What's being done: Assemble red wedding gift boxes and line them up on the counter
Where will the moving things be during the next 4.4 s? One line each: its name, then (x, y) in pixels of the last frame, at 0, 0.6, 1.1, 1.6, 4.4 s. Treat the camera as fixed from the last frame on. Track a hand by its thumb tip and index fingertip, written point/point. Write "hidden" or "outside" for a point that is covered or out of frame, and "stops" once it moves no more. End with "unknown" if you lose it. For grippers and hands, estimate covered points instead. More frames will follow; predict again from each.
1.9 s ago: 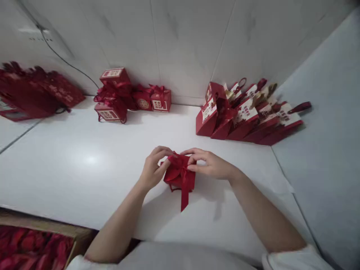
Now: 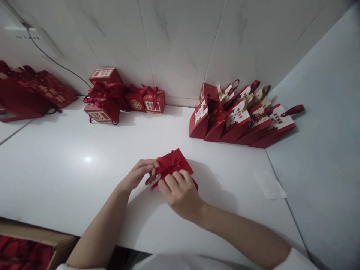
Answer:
red gift box with ribbon bow and cord handles: (175, 170) (167, 185) stops
stack of red gift boxes with bows and gold labels: (126, 96) (126, 96) (126, 96) (126, 96) (109, 103)
left hand: (154, 166)/(156, 175) (167, 176)/(149, 178) (170, 178)/(161, 179) (168, 181)/(169, 181) unknown
right hand: (166, 182)/(162, 185) (176, 213)/(176, 212) (175, 183)/(178, 180) (173, 182)/(180, 186) (146, 119)/(147, 106)

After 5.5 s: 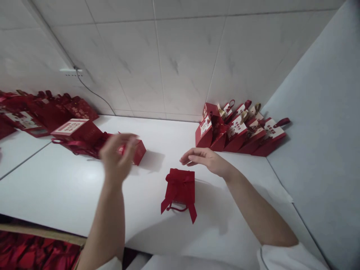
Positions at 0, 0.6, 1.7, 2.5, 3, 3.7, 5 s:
left hand: (129, 141)/(130, 138) (173, 182)/(170, 177) (177, 182)/(165, 183) (175, 179)/(163, 185) (181, 174)/(178, 170) (186, 183)/(182, 184) (176, 177)/(167, 186)
right hand: (188, 157)/(182, 160) (191, 182)/(193, 185) (192, 179)/(195, 186) (191, 177)/(194, 186) (189, 177)/(194, 185) (191, 174)/(195, 179) (195, 180)/(197, 185)

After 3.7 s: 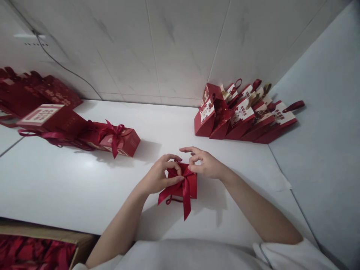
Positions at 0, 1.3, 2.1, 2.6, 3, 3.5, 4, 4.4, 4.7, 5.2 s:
left hand: (184, 178)/(180, 178) (173, 172)/(163, 181) (173, 172)/(175, 176) (172, 166)/(165, 171) (170, 164)/(168, 167) (165, 169)/(174, 166) (165, 167)/(161, 175) (174, 166)/(163, 171) (169, 161)/(169, 171) (171, 162)/(169, 173)
right hand: (189, 167)/(194, 172) (195, 175)/(196, 179) (190, 172)/(194, 177) (191, 172)/(197, 176) (191, 172)/(197, 176) (191, 170)/(197, 174) (190, 168)/(196, 173) (189, 172)/(195, 176) (190, 170)/(198, 176) (176, 173)/(177, 172)

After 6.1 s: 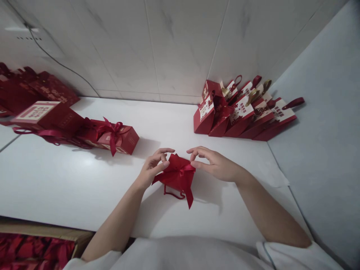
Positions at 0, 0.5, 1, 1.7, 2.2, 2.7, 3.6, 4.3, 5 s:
red gift box with ribbon bow and cord handles: (178, 174) (177, 174) (174, 175) (174, 175) (175, 175) (176, 176) (179, 178) (183, 180) (183, 179)
left hand: (169, 161)/(164, 170) (175, 167)/(170, 174) (169, 157)/(168, 173) (169, 157)/(169, 171) (170, 157)/(171, 170) (170, 157)/(168, 172) (175, 162)/(173, 174) (177, 166)/(170, 179) (170, 165)/(167, 174)
right hand: (192, 163)/(194, 165) (186, 173)/(192, 179) (184, 176)/(188, 179) (183, 176)/(191, 177) (175, 180)/(184, 179) (185, 177)/(187, 180) (188, 178)/(192, 179) (195, 182)/(198, 184) (193, 174)/(193, 171)

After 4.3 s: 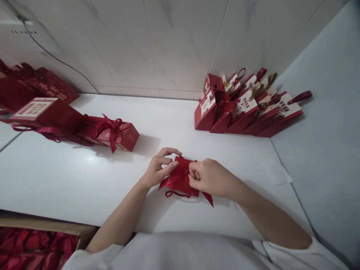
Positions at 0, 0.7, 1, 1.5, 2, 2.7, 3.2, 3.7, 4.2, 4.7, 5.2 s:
red gift box with ribbon bow and cord handles: (183, 177) (183, 176) (182, 176) (181, 176) (185, 174) (187, 181) (185, 178) (181, 156) (180, 152) (182, 148) (179, 138)
left hand: (177, 163)/(170, 176) (170, 162)/(167, 171) (173, 163)/(165, 171) (184, 171)/(175, 173) (176, 161)/(171, 173) (176, 162)/(175, 173) (170, 201)/(175, 149) (175, 169)/(171, 142) (172, 163)/(168, 139) (175, 160)/(171, 136) (167, 143)/(174, 137)
right hand: (196, 178)/(198, 181) (193, 171)/(194, 168) (192, 168)/(199, 173) (190, 168)/(200, 173) (190, 151)/(196, 167) (188, 157)/(186, 170) (205, 160)/(198, 156) (196, 173)/(189, 134) (187, 163)/(188, 135) (188, 162)/(190, 133) (187, 151)/(194, 133)

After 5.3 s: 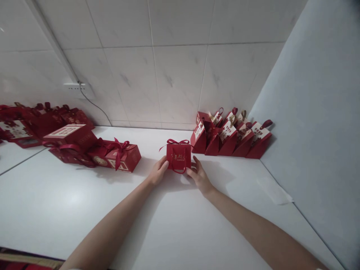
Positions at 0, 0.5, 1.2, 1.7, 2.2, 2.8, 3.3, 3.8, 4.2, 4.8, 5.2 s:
left hand: (169, 160)/(174, 157) (171, 160)/(171, 152) (168, 160)/(178, 156) (173, 163)/(175, 157) (165, 155)/(178, 162) (162, 153)/(181, 169) (160, 153)/(178, 172) (177, 169)/(175, 152) (171, 162)/(175, 152) (174, 163)/(176, 153) (179, 171)/(174, 153)
right hand: (186, 167)/(192, 154) (187, 166)/(198, 154) (191, 162)/(192, 151) (190, 166)/(199, 152) (187, 176)/(187, 160) (187, 172)/(194, 153) (186, 174)/(190, 155) (190, 170)/(193, 153) (188, 170)/(191, 153) (190, 166)/(191, 153) (188, 167)/(191, 160)

